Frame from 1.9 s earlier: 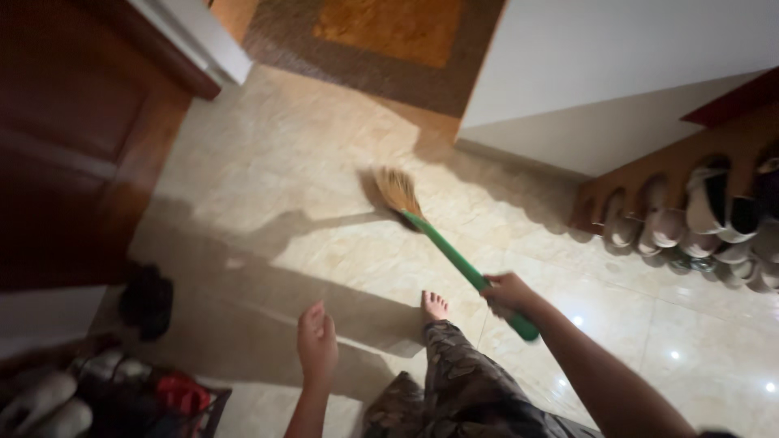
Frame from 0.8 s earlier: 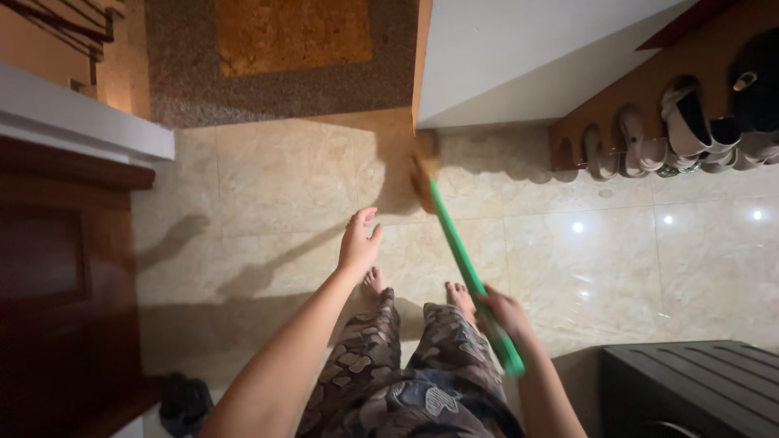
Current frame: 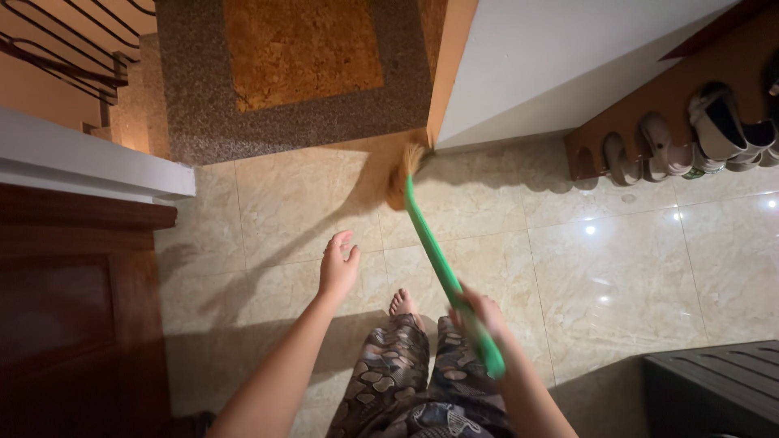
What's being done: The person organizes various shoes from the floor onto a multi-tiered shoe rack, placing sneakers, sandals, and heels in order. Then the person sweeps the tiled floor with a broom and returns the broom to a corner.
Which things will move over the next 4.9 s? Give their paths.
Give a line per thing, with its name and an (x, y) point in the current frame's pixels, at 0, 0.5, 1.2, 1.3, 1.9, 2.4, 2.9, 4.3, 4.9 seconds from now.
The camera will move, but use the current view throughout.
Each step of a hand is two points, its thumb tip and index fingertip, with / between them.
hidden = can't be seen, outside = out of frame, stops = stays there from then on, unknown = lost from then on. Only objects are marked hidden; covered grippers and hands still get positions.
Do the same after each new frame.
straw broom with green handle: (432, 246) (367, 290) (419, 220) (407, 234) (442, 253) outside outside outside outside
left hand: (356, 249)/(348, 233) (340, 257)/(334, 245) (334, 255)/(328, 241) (340, 246)/(334, 231) (397, 184)/(398, 169) (634, 376)/(647, 360) outside outside outside
right hand: (460, 295)/(454, 288) (423, 326)/(421, 323) (458, 276)/(456, 258) (450, 297)/(448, 279) (468, 339)/(467, 314) outside outside outside outside

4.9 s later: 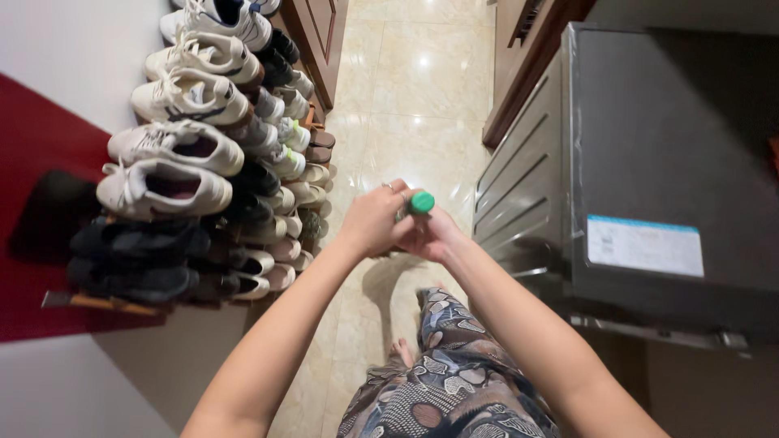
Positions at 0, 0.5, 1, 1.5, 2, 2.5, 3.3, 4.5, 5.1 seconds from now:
straw broom with green handle: (405, 227) (439, 130) (543, 54) (621, 58) (660, 49) (675, 61) (709, 68) (706, 72) (689, 91)
left hand: (415, 219)/(423, 197) (443, 125)/(452, 106) (562, 62)/(567, 45) (663, 75)/(668, 65) (706, 83)/(711, 76) (744, 80)/(733, 78) outside/(775, 94) (772, 87)/(772, 80) (742, 97)/(767, 79)
right hand: (411, 192)/(396, 201) (439, 131)/(429, 132) (553, 71)/(541, 77) (645, 96)/(627, 98) (691, 101)/(675, 97) (714, 115)/(695, 113) (731, 106)/(716, 113) (713, 115)/(724, 123) (723, 133)/(729, 137)

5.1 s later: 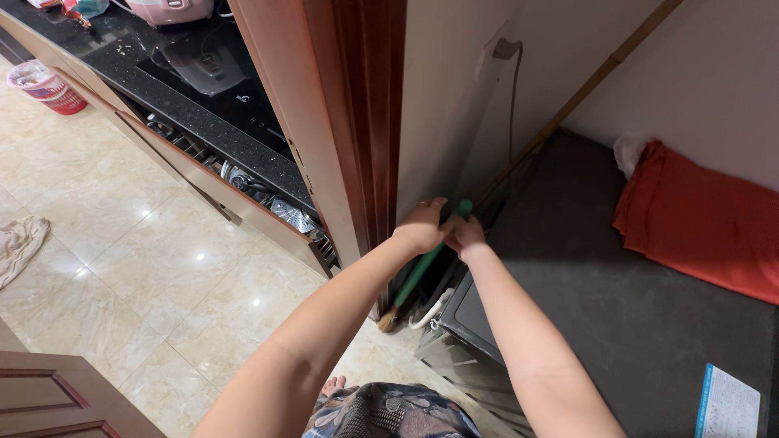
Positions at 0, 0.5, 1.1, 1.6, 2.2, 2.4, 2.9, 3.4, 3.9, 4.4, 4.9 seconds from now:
straw broom with green handle: (422, 268) (418, 268) (432, 252) (430, 236) (420, 240) (429, 237) (429, 256) (429, 256) hidden hidden hidden
left hand: (449, 227)/(441, 196) (442, 227)/(433, 196) (427, 229)/(420, 196) (421, 231)/(416, 200) (400, 223)/(395, 191) (400, 228)/(395, 195) (401, 263)/(403, 228) (475, 379)/(503, 345) outside outside outside
right hand: (450, 221)/(452, 215) (434, 224)/(439, 228) (457, 196)/(469, 192) (452, 170)/(462, 166) (453, 182)/(467, 170) (474, 173)/(482, 160) (446, 232)/(445, 212) (516, 410)/(533, 395) outside outside outside

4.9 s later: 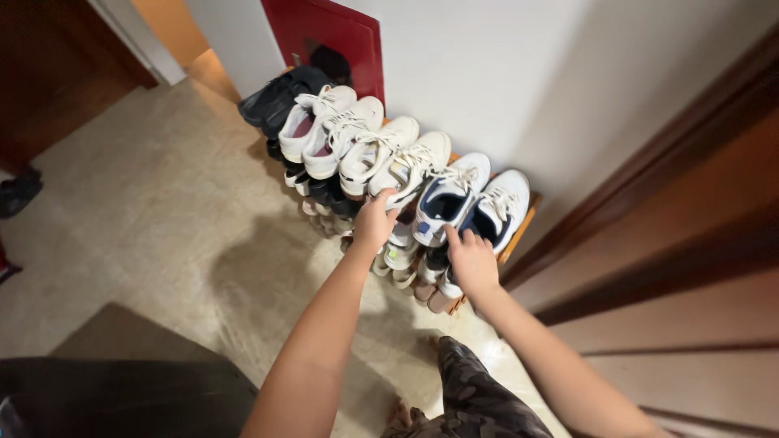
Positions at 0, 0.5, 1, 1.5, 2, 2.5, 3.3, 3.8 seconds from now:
white sneaker with navy lining: (449, 198) (446, 181) (447, 178) (447, 150) stops
white sneaker with navy lining: (494, 215) (485, 206) (487, 203) (491, 183) stops
cream lace-up sneaker: (376, 155) (376, 155) (376, 155) (376, 155) (375, 117) (366, 99) stops
cream lace-up sneaker: (409, 170) (409, 170) (409, 170) (409, 170) (407, 125) (397, 114) stops
left hand: (397, 211)/(395, 189) (438, 217)/(438, 198) (434, 213)/(434, 192) (356, 184)/(366, 143) (362, 163)/(369, 149) (355, 161)/(361, 129) (329, 146)/(327, 116) (301, 172)/(302, 147)
right hand: (453, 249)/(448, 223) (460, 242)/(466, 228) (463, 242)/(469, 223) (390, 220)/(392, 189) (386, 169)/(391, 150) (389, 170)/(399, 143) (398, 187)/(412, 169) (463, 212)/(491, 196)

